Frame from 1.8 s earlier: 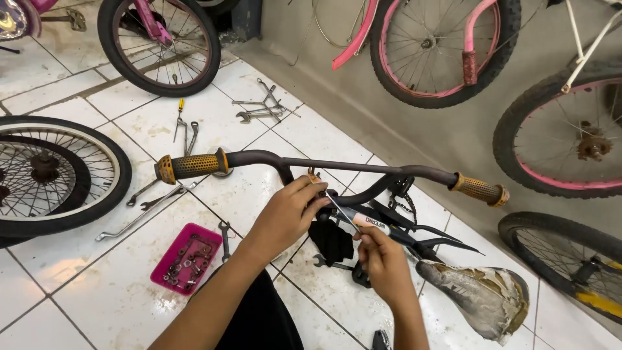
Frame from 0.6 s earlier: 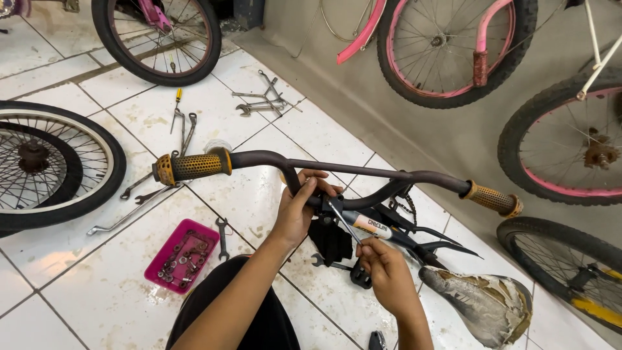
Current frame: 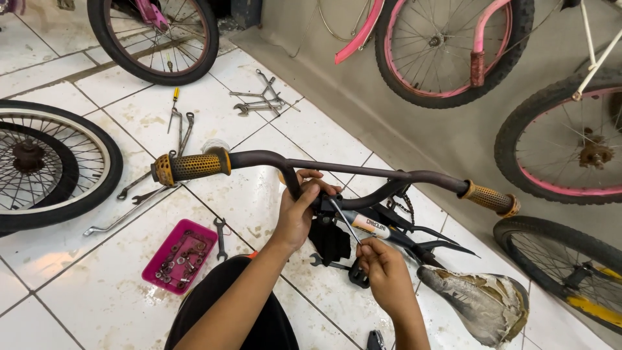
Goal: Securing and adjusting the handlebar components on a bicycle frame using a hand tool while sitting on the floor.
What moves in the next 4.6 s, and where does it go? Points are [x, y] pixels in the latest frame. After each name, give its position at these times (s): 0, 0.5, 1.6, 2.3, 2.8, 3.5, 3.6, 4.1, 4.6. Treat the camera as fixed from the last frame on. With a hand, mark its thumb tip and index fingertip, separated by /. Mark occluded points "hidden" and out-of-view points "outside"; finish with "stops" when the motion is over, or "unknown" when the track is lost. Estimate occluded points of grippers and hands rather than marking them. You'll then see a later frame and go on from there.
long silver hex key: [346, 222] [351, 219] [349, 222] [354, 218] [334, 199] [329, 201] [329, 201] [330, 217] [330, 224]
left hand: [317, 185]/[319, 177] [321, 184]/[321, 179] [317, 185]/[323, 186] [337, 194]/[323, 194] [319, 176]/[323, 191] [308, 173]/[320, 188] [308, 172]/[320, 188] [334, 193]/[318, 184] [332, 191]/[316, 185]
right hand: [364, 248]/[356, 261] [376, 242]/[372, 253] [368, 245]/[365, 261] [373, 230]/[378, 250] [334, 209]/[331, 199] [325, 216]/[327, 199] [324, 214]/[324, 200] [326, 225]/[351, 202] [331, 245]/[318, 246]

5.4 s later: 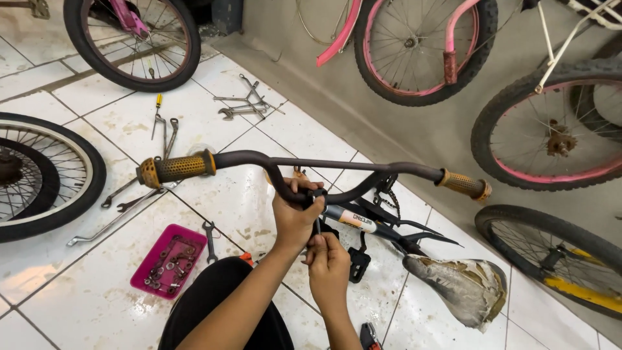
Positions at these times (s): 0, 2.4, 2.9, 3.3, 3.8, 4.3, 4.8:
long silver hex key: [319, 227] [327, 239] [333, 240] [327, 242] [328, 242] [320, 216] [319, 213]
left hand: [323, 196]/[298, 192] [328, 196]/[302, 186] [334, 202]/[308, 189] [329, 200]/[304, 190] [328, 200]/[301, 191] [326, 194]/[302, 191] [328, 192]/[300, 189]
right hand: [319, 237]/[307, 249] outside outside/[435, 338] unknown

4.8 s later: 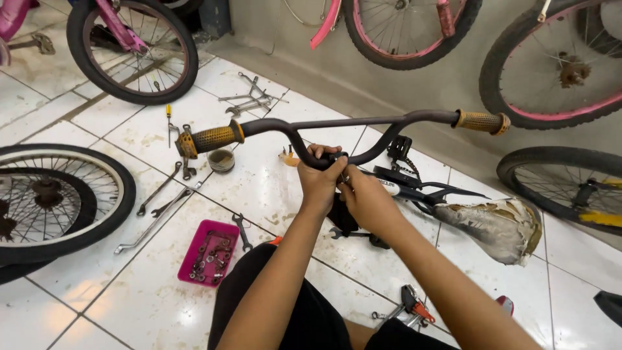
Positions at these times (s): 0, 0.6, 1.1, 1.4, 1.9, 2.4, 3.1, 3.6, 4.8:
long silver hex key: [343, 179] [342, 170] [342, 162] [341, 161] [353, 165] [344, 161] [343, 162] [351, 163] [352, 167]
left hand: [349, 156]/[321, 159] [345, 151]/[318, 155] [329, 155]/[321, 153] [333, 155]/[325, 153] [331, 158]/[327, 156] [330, 160]/[327, 157] [345, 178]/[334, 145] [342, 175]/[338, 148] [291, 134]/[309, 155]
right hand: [344, 186]/[344, 183] [338, 177]/[334, 184] [343, 174]/[338, 167] [339, 167]/[339, 165] [359, 163]/[354, 159] [361, 165]/[342, 155] [358, 164]/[344, 165] [360, 165]/[370, 176] [362, 166]/[374, 186]

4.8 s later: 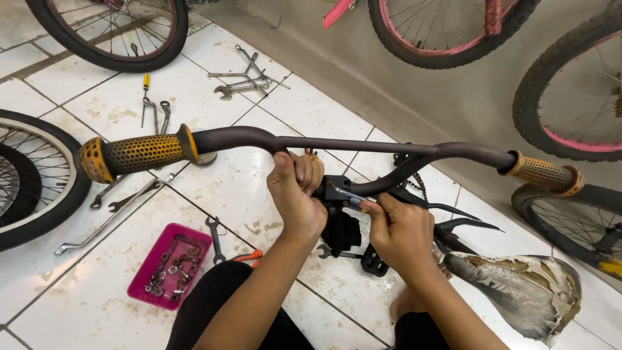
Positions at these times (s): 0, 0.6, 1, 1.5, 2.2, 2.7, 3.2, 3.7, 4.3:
long silver hex key: [354, 196] [350, 194] [375, 188] [362, 213] [363, 210] [365, 209] [368, 209] [368, 210] [362, 216]
left hand: [275, 152]/[298, 181] [281, 163]/[306, 167] [346, 218]/[333, 183] [347, 214]/[336, 181] [347, 210]/[336, 172] [354, 209]/[352, 187] [349, 216]/[322, 169] [348, 208]/[315, 187] [347, 209]/[312, 190]
right hand: [366, 198]/[380, 225] [365, 204]/[355, 204] [396, 208]/[379, 194] [384, 232]/[369, 220] [396, 225]/[371, 210] [393, 215]/[370, 205] [380, 211]/[387, 217] [382, 215]/[392, 228] [376, 221]/[388, 233]

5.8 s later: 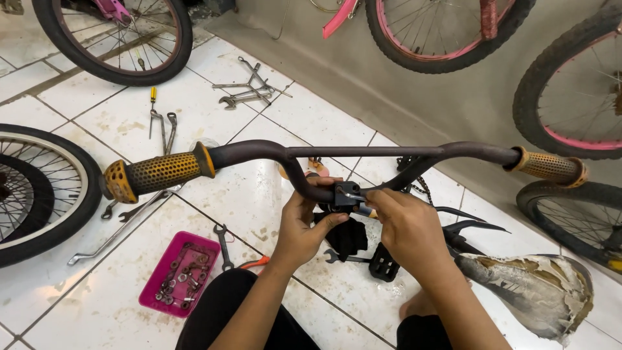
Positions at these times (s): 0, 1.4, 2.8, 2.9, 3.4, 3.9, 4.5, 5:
bicycle frame with handlebar: [345, 194] [344, 194] [344, 193] [344, 194] [360, 190] stops
long silver hex key: [357, 197] [360, 202] [366, 202] [365, 202] [362, 197] [270, 258] [127, 307] [71, 325]
left hand: [349, 216]/[333, 182] [340, 207]/[313, 178] [349, 215]/[309, 164] [347, 217]/[309, 167] [320, 229]/[315, 201] [229, 286]/[236, 252] [95, 333]/[121, 328] outside
right hand: [383, 202]/[365, 205] [368, 207]/[383, 232] [373, 206]/[390, 232] [373, 206]/[391, 233] [377, 208]/[392, 239] [286, 266]/[313, 272] [136, 277]/[157, 271] [119, 296]/[142, 316]

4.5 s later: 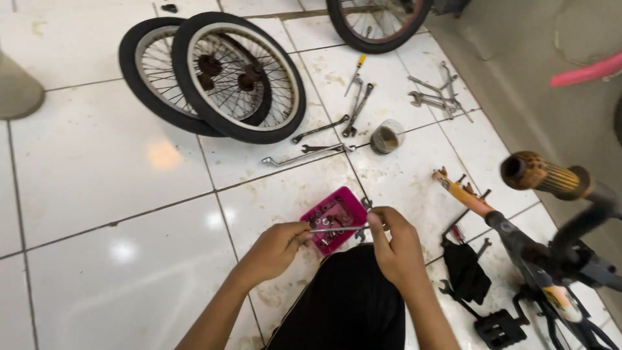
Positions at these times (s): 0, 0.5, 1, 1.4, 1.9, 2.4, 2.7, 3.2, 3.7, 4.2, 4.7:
long silver hex key: [338, 229] [271, 211] [266, 215] [270, 219] [265, 213] [266, 213] [266, 211] [272, 211] [332, 217] [519, 277] [498, 311]
pink tray of nuts and bolts: [333, 221] [334, 213] [289, 236] stops
small metal bolt: hidden hidden hidden hidden hidden hidden hidden hidden hidden [578, 296] [603, 280]
left hand: [310, 233]/[319, 240] [242, 224]/[250, 239] [240, 227]/[249, 240] [242, 230]/[252, 240] [240, 223]/[253, 232] [242, 223]/[255, 232] [242, 223]/[254, 232] [246, 220]/[257, 230] [300, 220]/[308, 235] [469, 259]/[465, 280] [544, 270]/[528, 269]
right hand: [371, 215]/[366, 216] [309, 212]/[304, 235] [312, 223]/[304, 216] [306, 233]/[294, 224] [283, 230]/[275, 219] [279, 233]/[269, 226] [279, 237]/[270, 230] [278, 232]/[276, 228] [365, 234]/[363, 229] [579, 308]/[578, 301] [606, 293]/[607, 283]

